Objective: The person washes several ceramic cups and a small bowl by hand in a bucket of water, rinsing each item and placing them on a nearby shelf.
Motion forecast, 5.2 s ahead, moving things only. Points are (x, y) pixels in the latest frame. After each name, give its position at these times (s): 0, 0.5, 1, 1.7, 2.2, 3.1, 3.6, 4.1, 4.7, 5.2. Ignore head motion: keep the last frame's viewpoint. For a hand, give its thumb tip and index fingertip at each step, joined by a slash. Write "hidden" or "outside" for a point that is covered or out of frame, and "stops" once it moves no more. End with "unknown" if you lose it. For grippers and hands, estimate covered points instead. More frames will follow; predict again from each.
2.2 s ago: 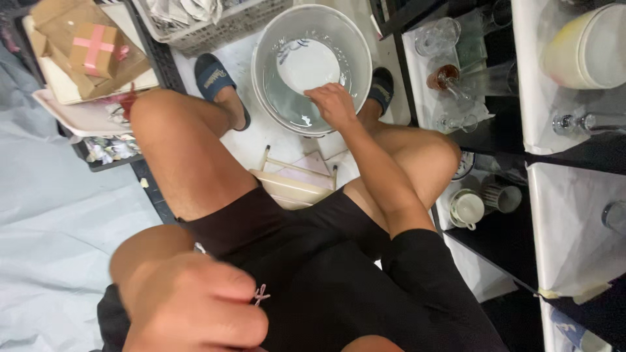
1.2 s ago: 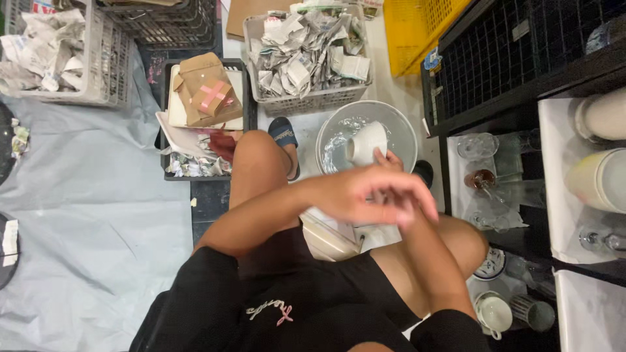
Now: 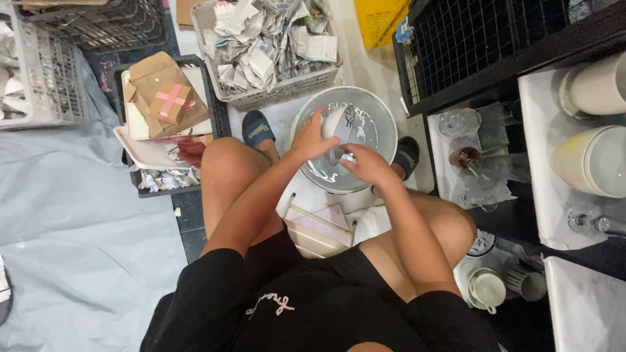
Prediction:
white ceramic bowl with blue motif: (335, 125) (337, 142) (336, 142) (338, 149) (335, 150) (333, 135) (351, 133) (344, 125) (352, 135) (342, 131)
left hand: (336, 141)/(322, 107) (331, 159)/(329, 117) (338, 154)/(329, 120) (341, 158)/(329, 142) (339, 163)/(331, 142) (319, 131)/(314, 117) (330, 137)/(323, 122) (319, 123)/(315, 121) (325, 126)/(318, 123) (320, 122)/(320, 119)
right hand: (340, 162)/(341, 148) (346, 156)/(347, 148) (346, 150)/(346, 138) (352, 152)/(352, 139) (354, 150)/(354, 138) (363, 157)/(361, 145) (346, 156)/(346, 135) (335, 159)/(332, 145) (331, 149)/(331, 123) (344, 161)/(341, 151)

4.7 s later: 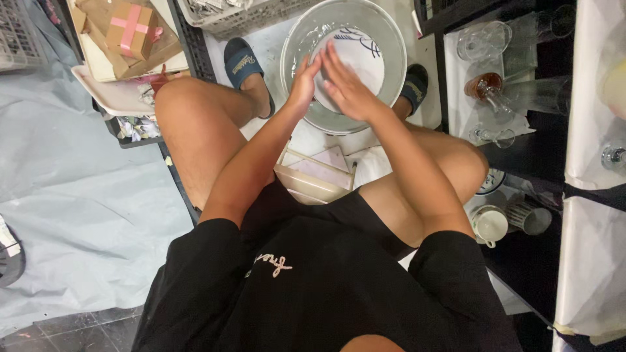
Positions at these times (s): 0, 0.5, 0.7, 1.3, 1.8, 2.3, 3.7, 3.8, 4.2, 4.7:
white ceramic bowl with blue motif: (350, 66) (338, 62) (336, 64) (356, 66) (356, 74) (341, 89) (338, 69) (336, 66) (348, 61) (346, 66)
left hand: (317, 56)/(309, 52) (311, 50)/(311, 46) (318, 50)/(316, 40) (343, 103)/(339, 52) (317, 53)/(312, 27) (320, 48)/(313, 26) (326, 38)/(329, 51) (335, 45)/(331, 48) (359, 92)/(346, 78) (355, 104)/(351, 93)
right hand: (325, 86)/(324, 51) (340, 101)/(336, 88) (349, 82)/(348, 61) (363, 64)/(362, 56) (370, 53)/(367, 57) (353, 67)/(357, 77) (381, 73)/(370, 69) (381, 74)/(373, 65) (400, 71)/(395, 56) (396, 68)/(378, 54)

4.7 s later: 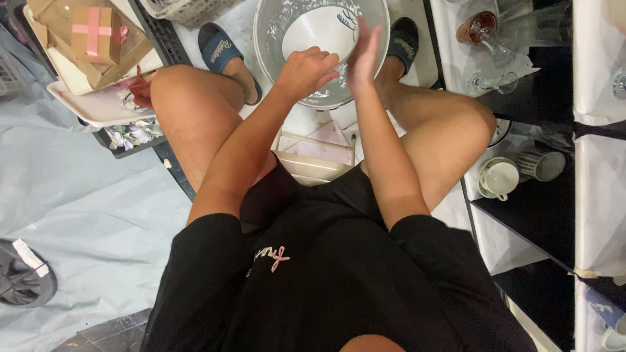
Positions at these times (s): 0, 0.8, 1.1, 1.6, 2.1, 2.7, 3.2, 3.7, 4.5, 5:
white ceramic bowl with blue motif: (321, 35) (320, 32) (316, 26) (316, 21) (326, 35) (315, 34) (315, 34) (318, 35) (341, 31) outside
left hand: (338, 76)/(331, 64) (337, 74)/(328, 63) (332, 54)/(310, 44) (331, 33)/(313, 26) (335, 46)/(313, 37) (309, 13)/(303, 21) (309, 13)/(301, 27) outside/(298, 11) (305, 8)/(298, 2) outside
right hand: (379, 29)/(359, 16) (384, 27)/(357, 15) (382, 28)/(362, 14) (380, 32)/(363, 22) (377, 28)/(361, 18) (348, 27)/(343, 6) (361, 29)/(362, 10) (364, 27)/(337, 25) (341, 34)/(348, 35) (336, 37)/outside

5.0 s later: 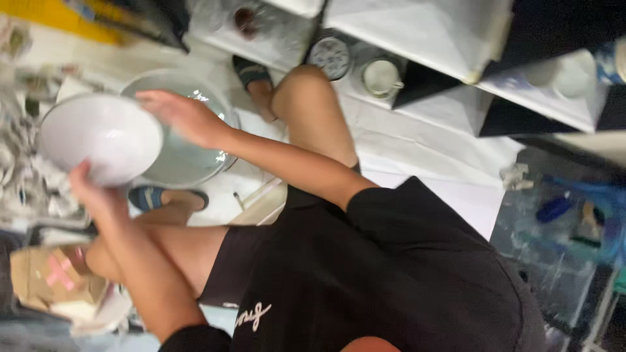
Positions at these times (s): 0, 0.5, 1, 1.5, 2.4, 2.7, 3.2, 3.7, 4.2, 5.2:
white ceramic bowl with blue motif: (100, 140) (261, 157) (405, 150) (380, 94) (464, 144) stops
clear drinking glass with blue print: hidden hidden hidden hidden (370, 46) (367, 62) (362, 90) (150, 190) (165, 164) (195, 129)
left hand: (85, 167)/(88, 151) (198, 161)/(211, 160) (352, 202)/(356, 168) (346, 187)/(354, 164) (352, 107)/(343, 62) (426, 45)/(420, 17) (368, 130)/(349, 105) (130, 209)/(119, 171) (149, 160)/(158, 148) (214, 137)/(182, 127)
right hand: (156, 124)/(141, 97) (299, 157)/(295, 126) (416, 172)/(418, 158) (388, 106)/(398, 98) (365, 192)/(362, 178) (366, 223)/(358, 211) (421, 236)/(411, 220) (268, 285)/(276, 324) (139, 136)/(122, 127) (178, 113)/(162, 105)

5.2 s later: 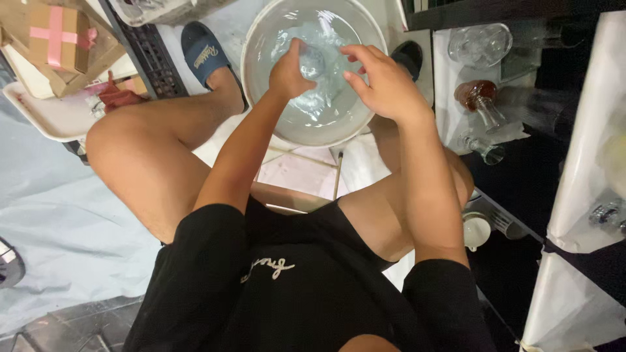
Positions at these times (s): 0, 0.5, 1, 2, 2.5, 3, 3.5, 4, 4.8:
clear drinking glass with blue print: (312, 63) (314, 86) (320, 90) (319, 93) (316, 93) (309, 95) (308, 95) (300, 110) (315, 80)
left hand: (315, 85)/(303, 47) (318, 108)/(315, 61) (318, 118)/(315, 71) (316, 119)/(317, 78) (315, 116)/(316, 78) (306, 114)/(311, 74) (303, 114)/(300, 79) (306, 126)/(286, 95) (329, 94)/(304, 77)
right hand: (347, 77)/(344, 52) (341, 91)/(321, 83) (331, 123)/(308, 102) (323, 118)/(309, 99) (320, 120)/(314, 113) (323, 125)/(315, 111) (333, 119)/(325, 99) (343, 105)/(338, 82) (342, 103)/(337, 78)

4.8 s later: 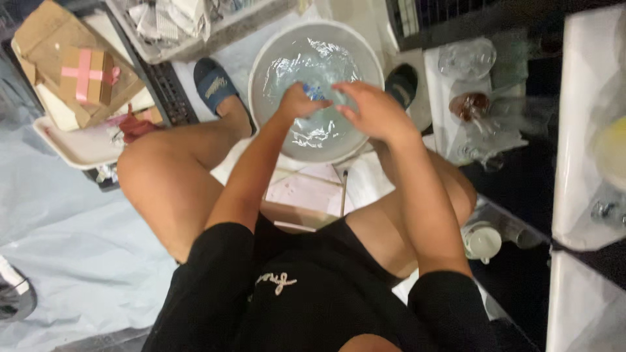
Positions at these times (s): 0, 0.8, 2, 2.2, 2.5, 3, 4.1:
clear drinking glass with blue print: (314, 93) (310, 77) (320, 93) (317, 93) (321, 97) (317, 96) (312, 111)
left hand: (328, 105)/(304, 90) (314, 97)/(297, 65) (309, 115)/(316, 80) (309, 118)/(314, 82) (308, 117)/(316, 83) (308, 118)/(315, 84) (300, 120)/(314, 84)
right hand: (340, 110)/(334, 87) (347, 107)/(335, 85) (325, 124)/(312, 116) (326, 123)/(315, 115) (323, 125)/(315, 116) (323, 124)/(307, 113) (347, 120)/(337, 100)

